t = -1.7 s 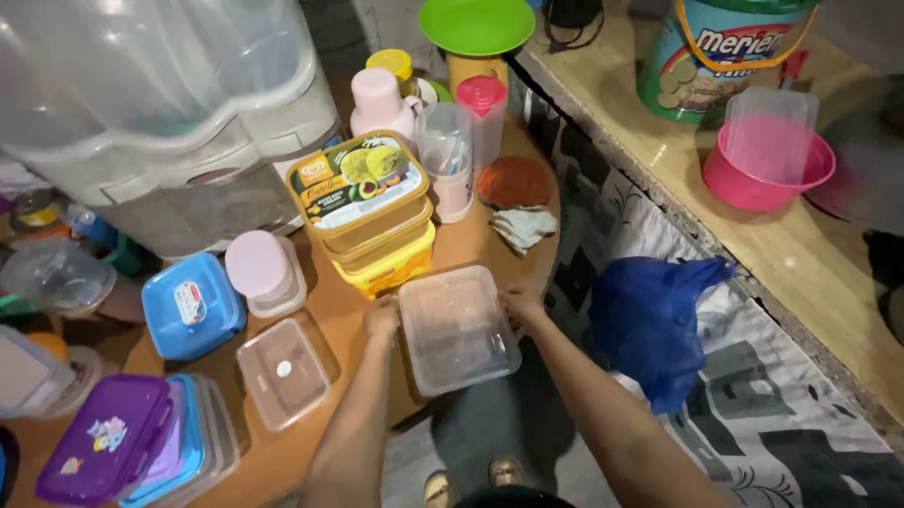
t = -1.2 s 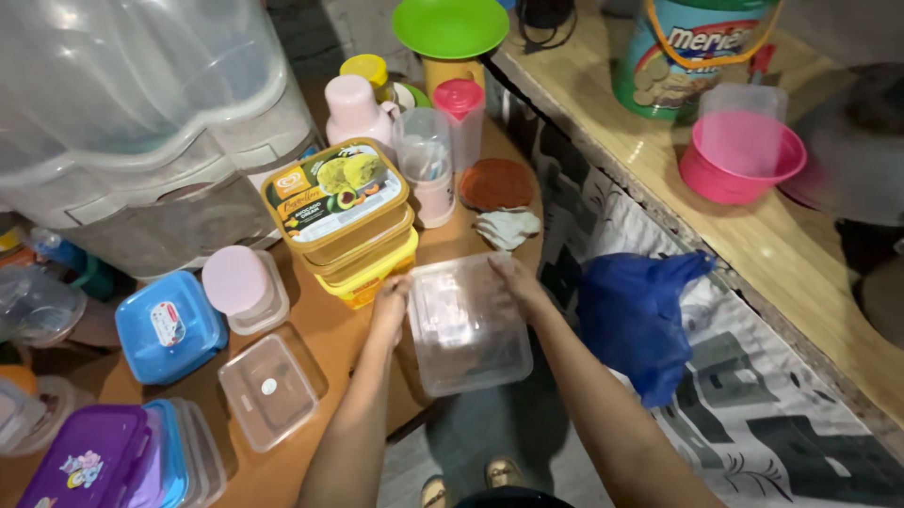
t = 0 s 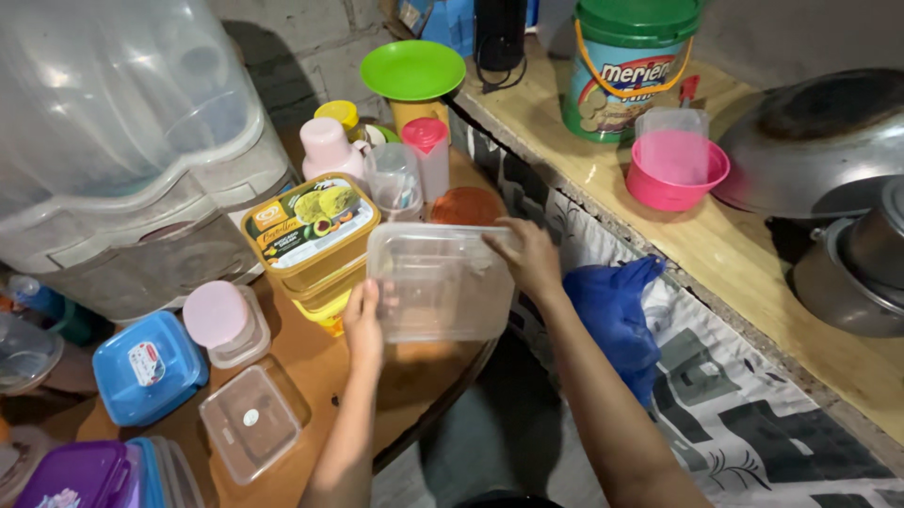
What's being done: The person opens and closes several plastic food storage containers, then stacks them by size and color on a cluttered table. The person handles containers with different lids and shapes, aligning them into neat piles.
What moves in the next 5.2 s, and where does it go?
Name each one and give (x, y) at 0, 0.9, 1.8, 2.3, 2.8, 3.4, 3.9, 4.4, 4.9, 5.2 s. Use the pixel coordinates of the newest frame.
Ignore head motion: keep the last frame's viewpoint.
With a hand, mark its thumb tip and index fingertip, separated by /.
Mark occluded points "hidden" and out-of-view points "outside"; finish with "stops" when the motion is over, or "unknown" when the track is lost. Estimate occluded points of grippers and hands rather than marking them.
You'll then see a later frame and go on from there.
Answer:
large clear divided container: (441, 282) (458, 298) (456, 251) (449, 246) (447, 261) (423, 198) (428, 205) (443, 217) (455, 228) (459, 226)
left hand: (371, 284)/(384, 281) (421, 276)/(415, 259) (394, 241)/(368, 215) (378, 231)/(379, 226) (385, 238)/(382, 226) (327, 231)/(362, 226) (390, 243)/(338, 213) (407, 235)/(374, 200) (461, 240)/(432, 183) (458, 235)/(445, 194)
right hand: (485, 237)/(498, 221) (445, 244)/(445, 233) (485, 193)/(481, 197) (477, 191)/(484, 173) (494, 190)/(491, 205) (498, 197)/(485, 200) (506, 189)/(500, 189) (508, 188)/(512, 151) (483, 191)/(497, 172) (483, 191)/(486, 167)

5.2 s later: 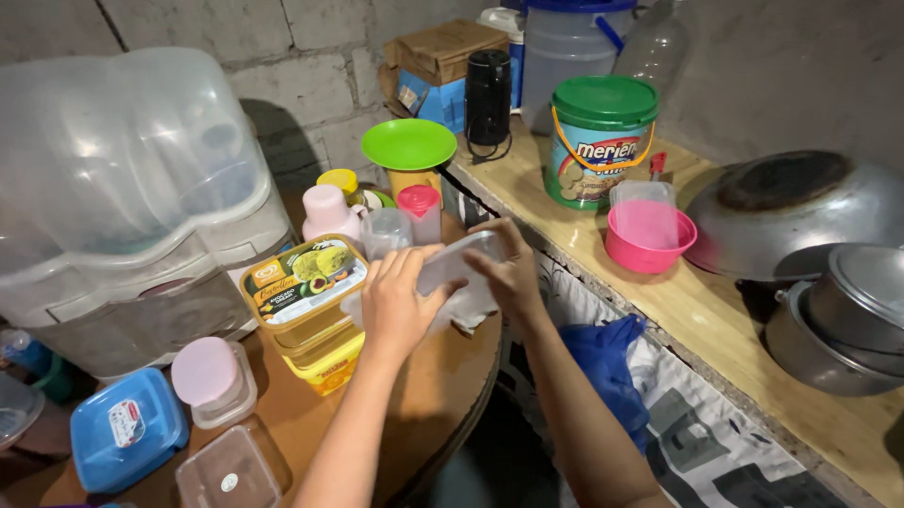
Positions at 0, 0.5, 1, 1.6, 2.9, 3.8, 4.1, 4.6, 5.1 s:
large clear divided container: (449, 282) (413, 247) (392, 278) (365, 238) (335, 254) (411, 238) (362, 276) (345, 299) (322, 334)
stack of gold ice cream tubs: (307, 288) (307, 288) (307, 288) (307, 288) (303, 305) (242, 278) (200, 283) (157, 292) (182, 277)
left hand: (449, 290)/(438, 253) (408, 270)/(368, 235) (322, 244)/(323, 245) (265, 264)/(286, 266) (272, 338)/(280, 338) (200, 331)/(196, 339) (160, 341)/(161, 349) (111, 364)/(109, 367) (144, 344)/(145, 349)
right hand: (472, 251)/(474, 230) (483, 254)/(466, 222) (462, 216)/(440, 220) (454, 199)/(429, 215) (394, 237)/(388, 242) (467, 230)/(463, 231) (415, 258)/(412, 253) (401, 273)/(397, 276) (376, 322)/(376, 321)

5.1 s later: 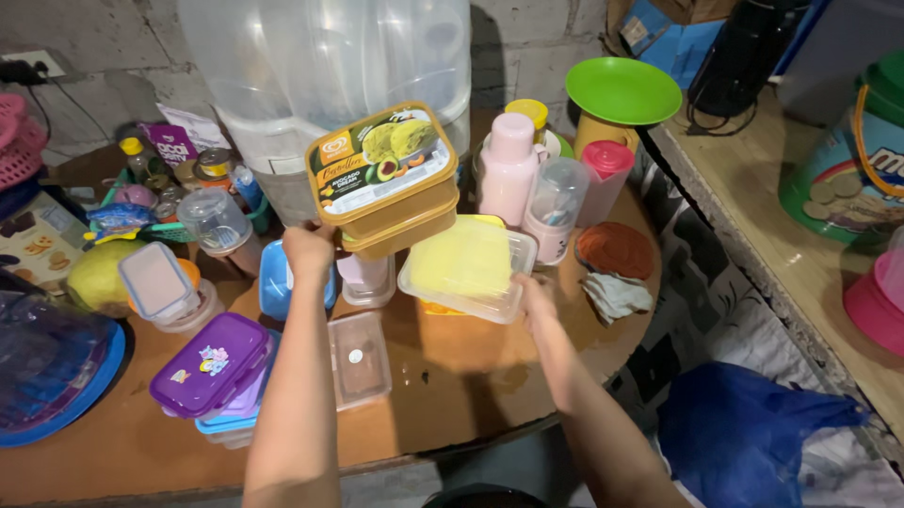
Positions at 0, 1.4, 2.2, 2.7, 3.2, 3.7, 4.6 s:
large clear divided container: (468, 268) (461, 276) (470, 294) stops
stack of gold ice cream tubs: (383, 175) (469, 204) (469, 223) (468, 228) (468, 224) (471, 225) (490, 221)
left hand: (333, 222)/(332, 225) (403, 247)/(411, 259) (402, 269)/(401, 265) (398, 247)/(404, 261) (392, 239)/(398, 238) (420, 218)/(441, 218) (309, 230)/(320, 231)
right hand: (517, 276)/(516, 274) (522, 276)/(515, 269) (533, 276)/(529, 271) (559, 239)/(535, 246) (557, 215)/(538, 228) (538, 227)/(523, 252) (419, 217)/(429, 190)

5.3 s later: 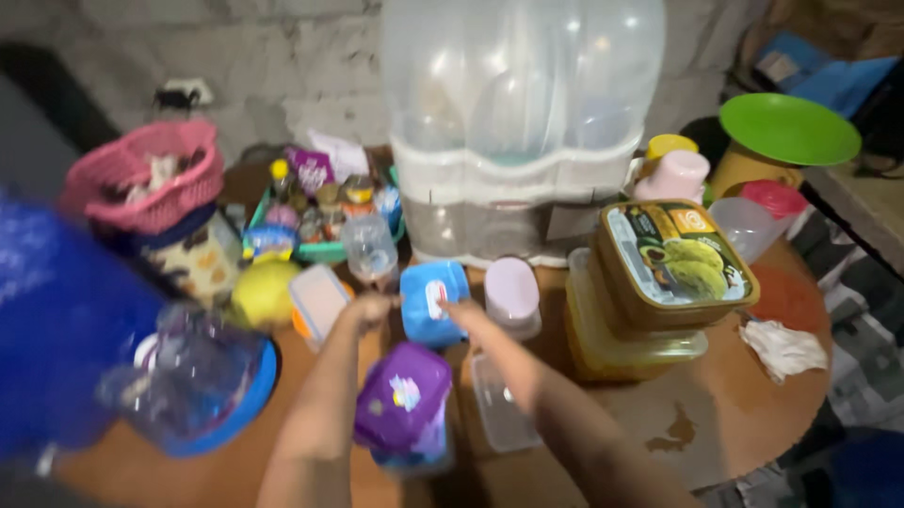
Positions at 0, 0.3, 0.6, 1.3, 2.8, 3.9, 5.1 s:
blue lunch box with sticker: (434, 302) (425, 293) (428, 299) (480, 261) (688, 242) stops
purple container with cartoon lid: (403, 395) (403, 395) (403, 395) (403, 395) (403, 395) (302, 431) (300, 469)
square container with lavender lid: (418, 435) (418, 435) (418, 435) (418, 435) (418, 435) (406, 402) (301, 422)
rectangular container with light blue lid: (417, 446) (417, 446) (417, 446) (417, 446) (417, 446) (417, 446) (406, 411)
left hand: (405, 297)/(400, 285) (414, 307)/(412, 310) (415, 313)/(414, 307) (444, 276)/(439, 275) (552, 284)/(516, 270) (289, 428)/(283, 436) (384, 409)/(367, 415)
right hand: (434, 297)/(443, 305) (437, 300)/(444, 304) (449, 309)/(456, 314) (519, 280)/(535, 274) (649, 303)/(672, 262) (427, 373)/(444, 363) (432, 398)/(439, 398)

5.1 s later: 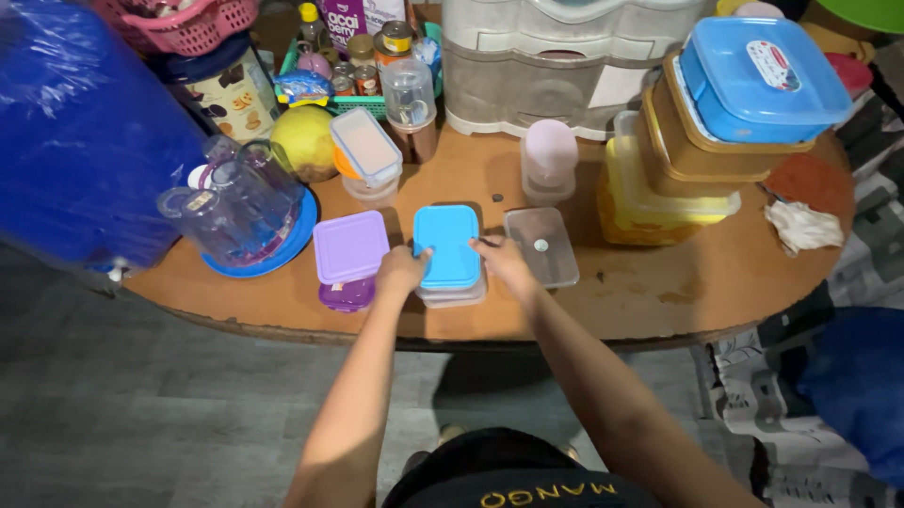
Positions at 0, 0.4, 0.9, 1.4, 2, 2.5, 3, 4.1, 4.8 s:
rectangular container with light blue lid: (448, 247) (455, 209) (454, 182) (468, 193) stops
clear container with white valve: (541, 247) (541, 247) (541, 247) (541, 247) (544, 245) (767, 30) (807, 43) (813, 34) (813, 34)
shallow clear rectangular container: (452, 291) (452, 291) (452, 291) (461, 254) (461, 266) (461, 266) (461, 266) (461, 266) (459, 259)
shallow clear rectangular container: (453, 301) (453, 301) (453, 301) (457, 275) (464, 280) stops
left hand: (425, 246)/(408, 253) (427, 217)/(415, 222) (432, 188)/(418, 195) (441, 237)/(406, 226) (534, 272)/(532, 253) (731, 92)/(694, 50) (798, 73)/(751, 28) (544, 109)/(511, 90) (451, 258)/(417, 249)
right hand: (469, 242)/(474, 245) (476, 217)/(482, 205) (529, 211)/(535, 203) (489, 246)/(492, 238) (578, 266)/(574, 260) (833, 71)/(834, 44) (863, 54)/(869, 38) (739, 81)/(791, 36) (499, 245)/(498, 244)

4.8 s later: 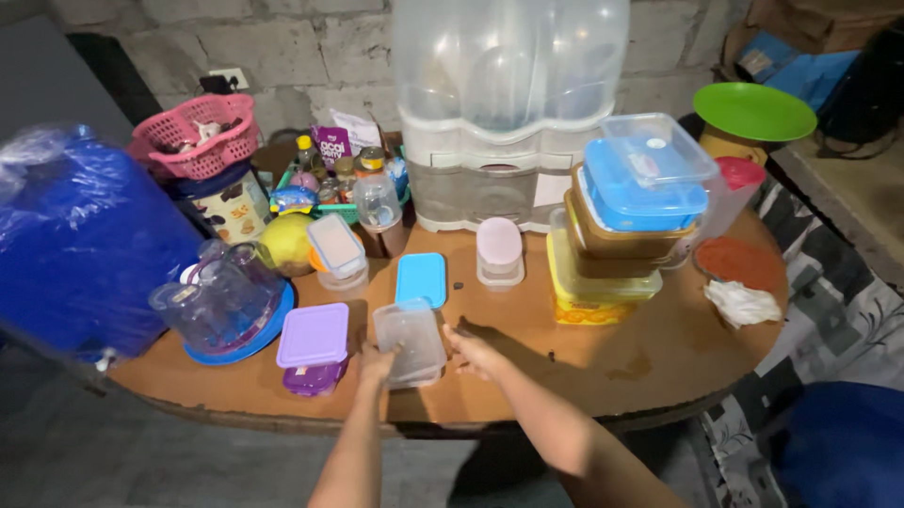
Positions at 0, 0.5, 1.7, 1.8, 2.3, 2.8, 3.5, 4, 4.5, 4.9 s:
rectangular container with light blue lid: (421, 281) (421, 281) (421, 281) (421, 281) (421, 281) (413, 278) (437, 304) (522, 314) (500, 314) (454, 303)
shallow clear rectangular container: (408, 340) (454, 319) (517, 333) (520, 330) (516, 319) (517, 326) (517, 326) (517, 326) (509, 350) (463, 340)
shallow clear rectangular container: (412, 361) (415, 356) (519, 344) (521, 342) (517, 329) (518, 336) (518, 336) (518, 336) (510, 358) (465, 349)
left hand: (404, 341)/(375, 334) (409, 341)/(396, 336) (492, 350)/(484, 332) (496, 349)/(483, 326) (479, 326)/(461, 313) (414, 310)/(405, 295) (421, 317)/(417, 316) (504, 321)/(492, 316) (486, 322)/(478, 316) (438, 313)/(435, 314)
right hand: (445, 327)/(450, 328) (487, 334)/(477, 322) (545, 345)/(545, 340) (546, 342)/(546, 335) (535, 318)/(544, 308) (436, 307)/(444, 292) (462, 314)/(465, 301) (543, 325)/(543, 314) (525, 324)/(523, 322) (477, 318)/(481, 315)

